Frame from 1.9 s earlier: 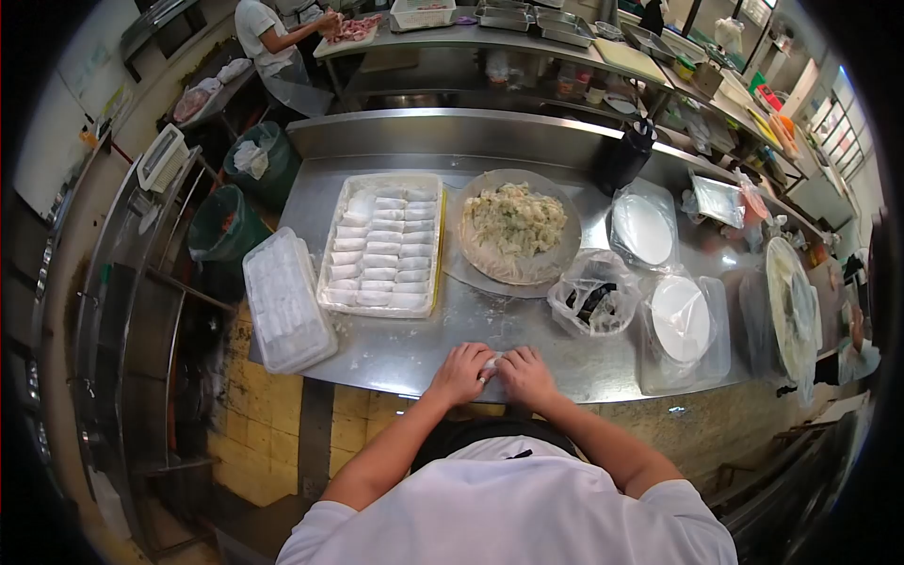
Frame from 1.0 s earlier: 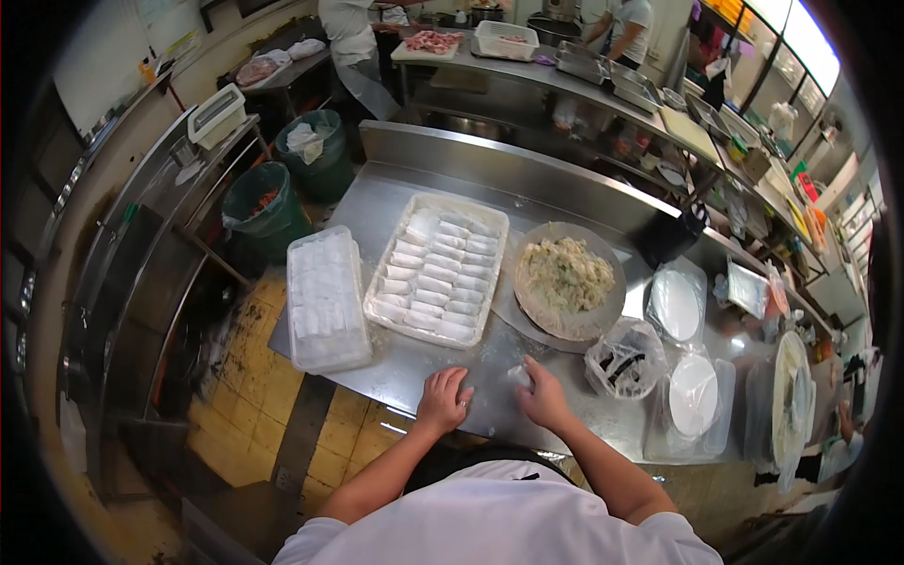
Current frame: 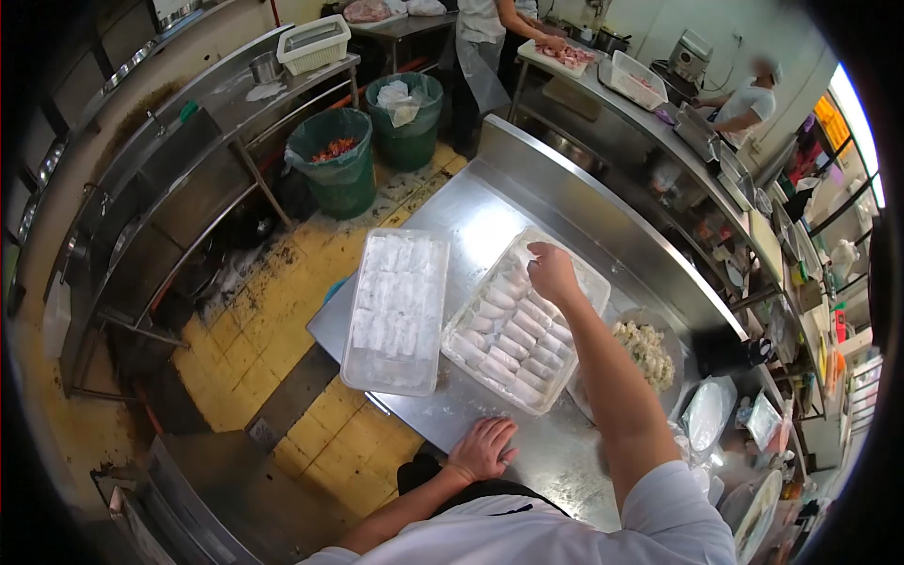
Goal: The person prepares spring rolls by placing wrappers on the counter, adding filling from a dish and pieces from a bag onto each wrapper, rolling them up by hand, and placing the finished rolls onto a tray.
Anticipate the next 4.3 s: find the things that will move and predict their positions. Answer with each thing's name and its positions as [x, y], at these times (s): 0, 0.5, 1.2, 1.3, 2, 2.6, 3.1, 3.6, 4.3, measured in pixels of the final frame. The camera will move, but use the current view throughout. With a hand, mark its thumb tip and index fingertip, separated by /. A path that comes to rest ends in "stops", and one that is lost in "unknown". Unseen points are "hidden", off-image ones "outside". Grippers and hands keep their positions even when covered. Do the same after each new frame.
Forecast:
thin white spring roll wrapper: hidden hidden hidden hidden [687, 503] [586, 483] [546, 454] [549, 453] [553, 450]
left hand: [514, 450]/[515, 426] [515, 453]/[517, 429] [574, 503]/[590, 485] [578, 508]/[595, 490] [581, 516]/[599, 501] [557, 494]/[575, 492] [511, 485]/[516, 477] [528, 478]/[532, 470] [531, 477]/[537, 460]
right hand: [532, 263]/[529, 248] [566, 455]/[567, 446] [597, 514]/[601, 506] [613, 519]/[618, 511] [659, 526]/[663, 526] [573, 521]/[582, 515] [557, 500]/[560, 498] [541, 508]/[549, 489] [646, 398]/[648, 391]

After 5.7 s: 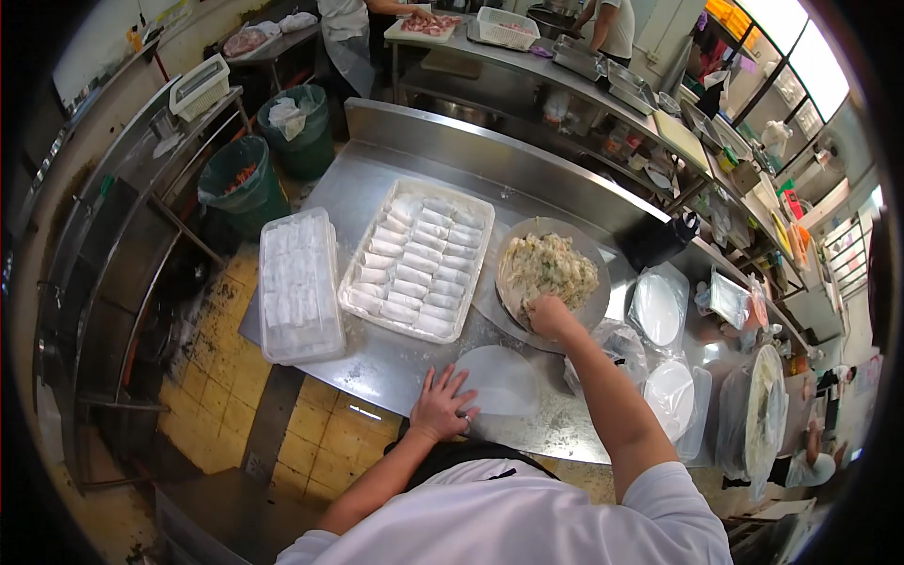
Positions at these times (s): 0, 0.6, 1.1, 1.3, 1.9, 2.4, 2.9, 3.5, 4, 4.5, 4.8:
portion of pale filling: hidden [532, 314] [500, 395] [483, 400] stops
small dark food strip: hidden hidden hidden hidden hidden hidden hidden hidden [601, 371] [564, 409] [501, 402]
right hand: [535, 315]/[535, 316] [534, 324]/[532, 321] [498, 394]/[492, 389] [480, 406]/[479, 405] [500, 408]/[501, 404] [519, 410]/[511, 400] [616, 373]/[613, 368] [590, 359]/[596, 348] [602, 369]/[602, 367] [572, 409]/[560, 404] [506, 409]/[503, 400]

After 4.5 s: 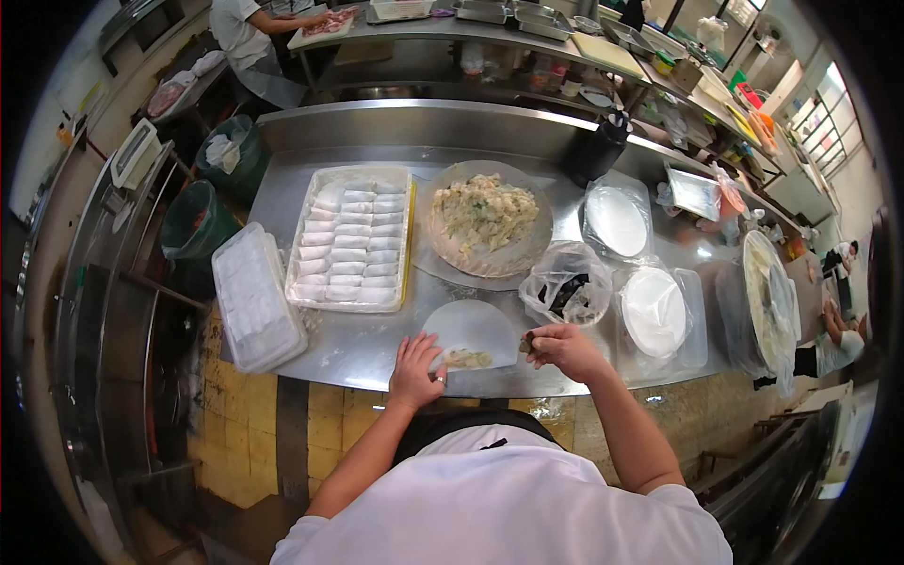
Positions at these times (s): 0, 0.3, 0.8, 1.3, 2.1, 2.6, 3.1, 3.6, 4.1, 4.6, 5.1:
thin white spring roll wrapper: [470, 336] [470, 336] [470, 336] [470, 336] [468, 335] [469, 335] [464, 339] [463, 346] [470, 368] [470, 357] [470, 355]
small dark food strip: [527, 343] [466, 353] [462, 362] [460, 361] [468, 361] hidden hidden hidden hidden hidden hidden
left hand: [441, 369]/[439, 350] [440, 369]/[440, 350] [441, 369]/[440, 350] [441, 368]/[438, 349] [444, 369]/[432, 371] [466, 371]/[462, 365] [455, 381]/[454, 356] [454, 391]/[456, 354] [461, 399]/[466, 380] [467, 371]/[466, 367] [460, 376]/[463, 365]
right hand: [535, 342]/[523, 340] [472, 359]/[467, 350] [475, 366]/[472, 362] [471, 362]/[472, 357] [499, 360]/[503, 367] [482, 368]/[485, 365] [474, 374]/[473, 369] [472, 380]/[463, 361] [484, 399]/[476, 382] [479, 384]/[478, 374] [480, 378]/[479, 368]

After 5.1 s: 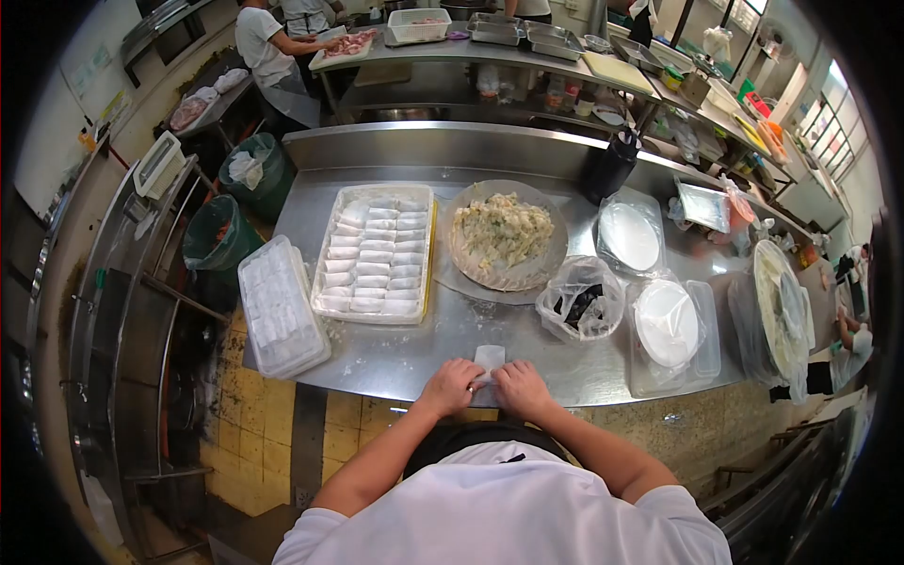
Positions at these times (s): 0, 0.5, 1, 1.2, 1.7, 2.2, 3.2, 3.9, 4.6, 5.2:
thin white spring roll wrapper: [489, 367] [487, 362] [490, 361] [490, 361] [490, 363] [491, 361] [484, 346] [403, 232] [359, 203] [355, 205]
left hand: [479, 385]/[481, 375] [484, 377]/[488, 359] [482, 377]/[487, 358] [482, 378]/[487, 358] [483, 378]/[488, 359] [482, 376]/[487, 359] [467, 349]/[462, 328] [435, 362]/[424, 343] stops
right hand: [498, 388]/[497, 377] [497, 372]/[494, 358] [489, 313]/[501, 286] [466, 303]/[470, 283] [518, 357]/[483, 336] [524, 379]/[508, 356] [490, 360]/[488, 335] [397, 240]/[395, 231] [356, 209]/[351, 195] [482, 319]/[493, 290]

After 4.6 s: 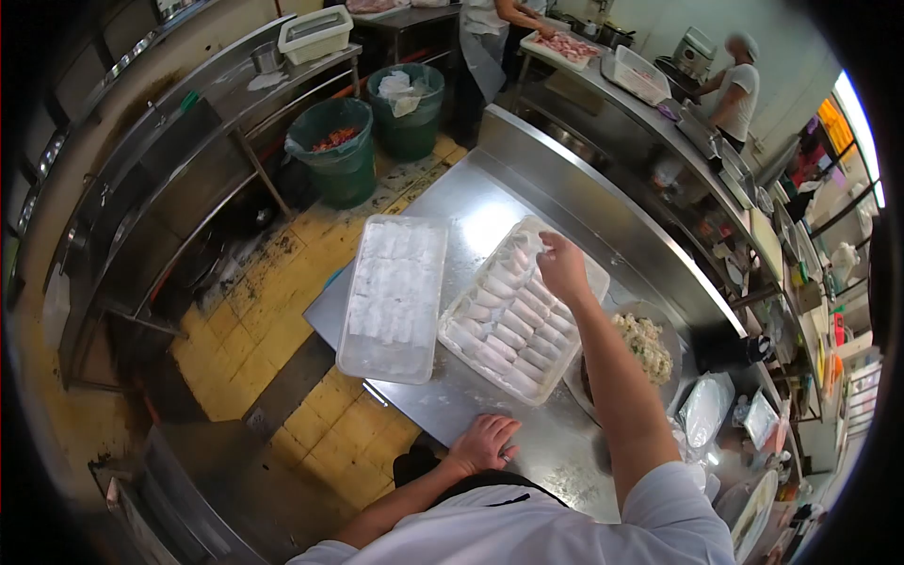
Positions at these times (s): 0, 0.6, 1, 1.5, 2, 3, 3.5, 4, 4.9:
thin white spring roll wrapper: hidden hidden hidden hidden [694, 509] [631, 517] [553, 463] [553, 452] [552, 439]
left hand: [516, 447]/[519, 424] [517, 449]/[522, 427] [515, 449]/[522, 428] [516, 449]/[523, 428] [527, 462]/[535, 442] [553, 490]/[576, 466] [510, 462]/[523, 458] [512, 468]/[527, 463] [529, 460]/[533, 455]
right hand: [541, 257]/[542, 235] [586, 441]/[601, 412] [631, 422]/[645, 393] [608, 440]/[634, 407] [594, 507]/[591, 505] [596, 514]/[598, 514] [541, 500]/[554, 485] [552, 489]/[556, 482] [567, 498]/[585, 480]

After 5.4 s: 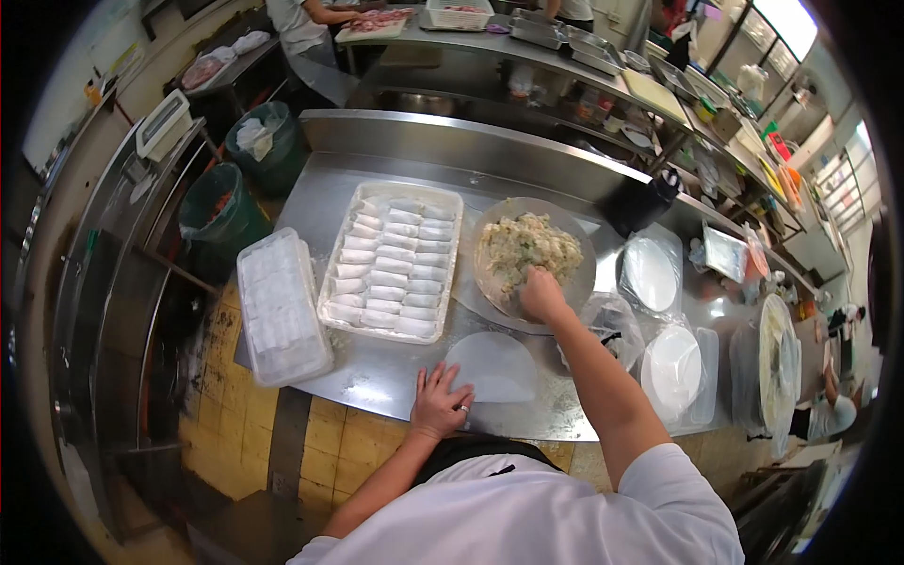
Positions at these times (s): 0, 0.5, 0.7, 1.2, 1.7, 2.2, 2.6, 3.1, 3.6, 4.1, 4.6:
portion of pale filling: hidden hidden hidden [522, 300] [513, 330] [480, 393] [482, 392] [485, 393] [498, 395] stops
right hand: [530, 287]/[527, 279] [513, 283]/[511, 282] [500, 293]/[504, 289] [531, 304]/[532, 303] [514, 328]/[505, 324] [490, 397]/[485, 389] [497, 391]/[495, 391] [499, 393]/[501, 386] [630, 344]/[626, 339] [593, 343]/[591, 342] [595, 330]/[593, 327]

